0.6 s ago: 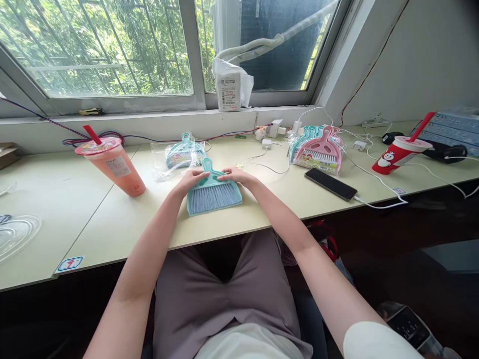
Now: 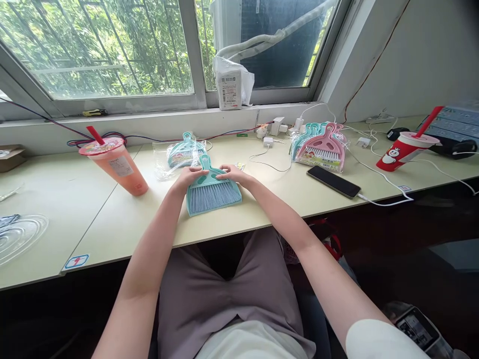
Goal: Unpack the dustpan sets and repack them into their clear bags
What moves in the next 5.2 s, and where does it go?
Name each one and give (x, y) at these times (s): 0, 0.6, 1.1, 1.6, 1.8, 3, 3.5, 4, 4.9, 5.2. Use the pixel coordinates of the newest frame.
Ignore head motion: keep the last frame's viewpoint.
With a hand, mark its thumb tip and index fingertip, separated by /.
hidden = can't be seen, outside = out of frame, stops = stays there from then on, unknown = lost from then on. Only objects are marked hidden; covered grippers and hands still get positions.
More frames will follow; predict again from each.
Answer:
teal dustpan and brush set: (212, 189) (215, 186) (198, 163) (196, 165) (203, 168) (209, 168) (208, 168) (208, 168) (209, 165) (210, 164)
colorful paper label card: (240, 167) (234, 174) (230, 180) (230, 153) (215, 176) (219, 176) (216, 175) (218, 176) (218, 167) (220, 166)
left hand: (211, 174)/(205, 176) (213, 173)/(210, 174) (194, 164)/(189, 160) (195, 166)/(186, 164) (201, 168)/(193, 166) (215, 175)/(208, 164) (213, 170)/(207, 165) (216, 176)/(208, 165) (212, 172)/(204, 161) (205, 161)/(201, 162)
right hand: (213, 179)/(220, 174) (214, 170)/(218, 171) (230, 176)/(231, 172) (231, 150)/(230, 145) (212, 170)/(213, 156) (220, 168)/(214, 146) (219, 166)/(216, 142) (222, 170)/(216, 150) (221, 169)/(220, 164) (222, 168)/(222, 163)

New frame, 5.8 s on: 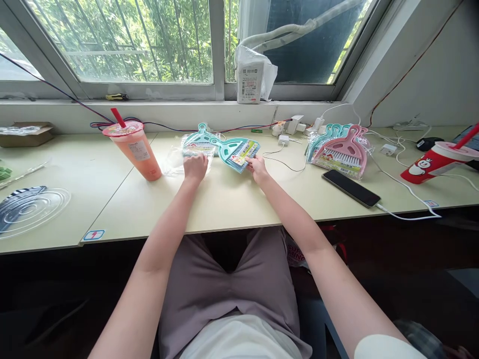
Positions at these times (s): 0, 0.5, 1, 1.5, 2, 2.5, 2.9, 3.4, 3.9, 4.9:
teal dustpan and brush set: (236, 153) (229, 153) (232, 154) (230, 156) (226, 160) (228, 153) (224, 154) (222, 151) (229, 146) (227, 143)
colorful paper label card: (244, 154) (239, 152) (241, 153) (240, 154) (236, 157) (238, 152) (233, 155) (232, 154) (237, 149) (239, 149)
clear plastic bag: (187, 159) (196, 160) (196, 162) (192, 162) (187, 151) (191, 144) (202, 137) (205, 133) (222, 138) (225, 138)
left hand: (210, 161)/(209, 162) (213, 170)/(217, 172) (217, 167)/(210, 158) (204, 165)/(201, 163) (188, 161)/(189, 161) (190, 156)/(192, 157) (210, 152)/(213, 151) (198, 141)/(201, 141) (221, 150)/(222, 150) (227, 159)/(226, 148)
right hand: (246, 158)/(246, 154) (243, 158)/(242, 153) (245, 158)/(244, 154) (244, 160)/(242, 155) (240, 161)/(238, 157) (241, 157)/(241, 152) (234, 158)/(235, 153) (232, 158)/(235, 153) (235, 155)/(239, 151) (238, 151)/(241, 143)

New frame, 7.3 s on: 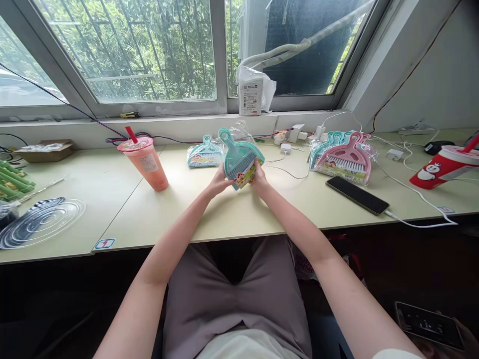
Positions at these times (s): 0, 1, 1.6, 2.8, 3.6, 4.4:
teal dustpan and brush set: (240, 160) (232, 155) (238, 154) (231, 155) (238, 153) (239, 155)
colorful paper label card: (248, 172) (244, 164) (249, 159) (244, 162) (249, 159) (250, 160)
clear plastic bag: (241, 151) (233, 147) (238, 149) (231, 150) (237, 149) (238, 151)
left hand: (239, 181)/(234, 159) (232, 175)/(226, 159) (240, 173)/(235, 160) (233, 170)/(224, 157) (236, 164)/(211, 148) (231, 170)/(233, 171)
right hand: (255, 159)/(249, 164) (240, 163)/(242, 159) (242, 159)/(250, 158) (235, 168)/(244, 159) (238, 165)/(250, 158) (239, 167)/(250, 158)

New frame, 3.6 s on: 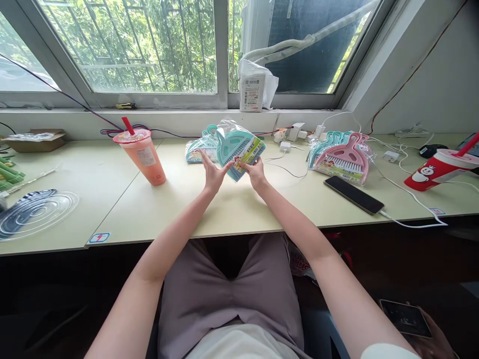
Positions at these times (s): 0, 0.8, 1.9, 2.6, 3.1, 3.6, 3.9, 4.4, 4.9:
left hand: (235, 160)/(211, 143) (230, 166)/(232, 168) (241, 175)/(244, 169) (234, 170)/(230, 160) (233, 170)/(228, 162) (232, 169)/(229, 163) (229, 168)/(227, 161) (232, 169)/(230, 162) (233, 169)/(228, 159)
right hand: (238, 161)/(250, 154) (238, 163)/(249, 155) (239, 162)/(250, 157) (233, 166)/(244, 157) (233, 166)/(243, 157) (230, 168)/(245, 156) (234, 165)/(241, 156) (236, 166)/(243, 157) (238, 166)/(242, 157)

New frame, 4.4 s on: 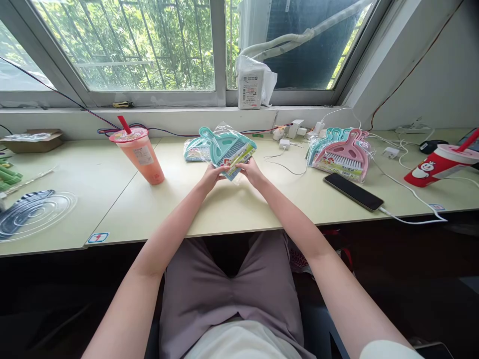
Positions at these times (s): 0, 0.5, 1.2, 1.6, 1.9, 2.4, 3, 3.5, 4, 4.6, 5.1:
teal dustpan and brush set: (228, 151) (228, 150) (230, 150) (228, 151) (229, 150) (241, 137) (233, 146) stops
colorful paper label card: (239, 158) (240, 157) (240, 158) (237, 161) (239, 159) (248, 148) (241, 155) stops
clear plastic bag: (230, 151) (230, 150) (231, 149) (230, 150) (231, 149) (243, 141) (235, 147) stops
right hand: (235, 164)/(241, 155) (237, 165)/(240, 155) (235, 165)/(241, 157) (233, 164)/(240, 157) (232, 164)/(242, 157) (241, 156)/(251, 148) (236, 161)/(244, 151) (236, 161)/(244, 152) (236, 162)/(243, 155) (235, 161)/(243, 154) (238, 164)/(240, 152)

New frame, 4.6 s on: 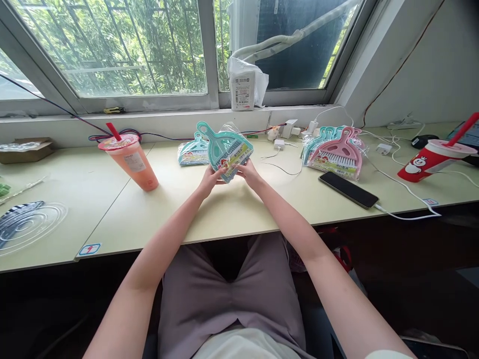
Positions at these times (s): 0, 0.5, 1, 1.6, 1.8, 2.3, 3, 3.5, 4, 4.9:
clear plastic bag: (228, 153) (229, 154) (229, 152) (230, 152) (230, 152) (229, 153) (229, 153) (228, 153) (228, 154) (228, 164)
left hand: (229, 167)/(225, 164) (228, 164)/(227, 161) (229, 170)/(227, 164) (229, 171)/(227, 166) (229, 171)/(228, 167) (230, 169)/(227, 166) (229, 171)/(228, 167) (228, 169)/(226, 167) (230, 169)/(230, 165) (226, 176)/(226, 170)

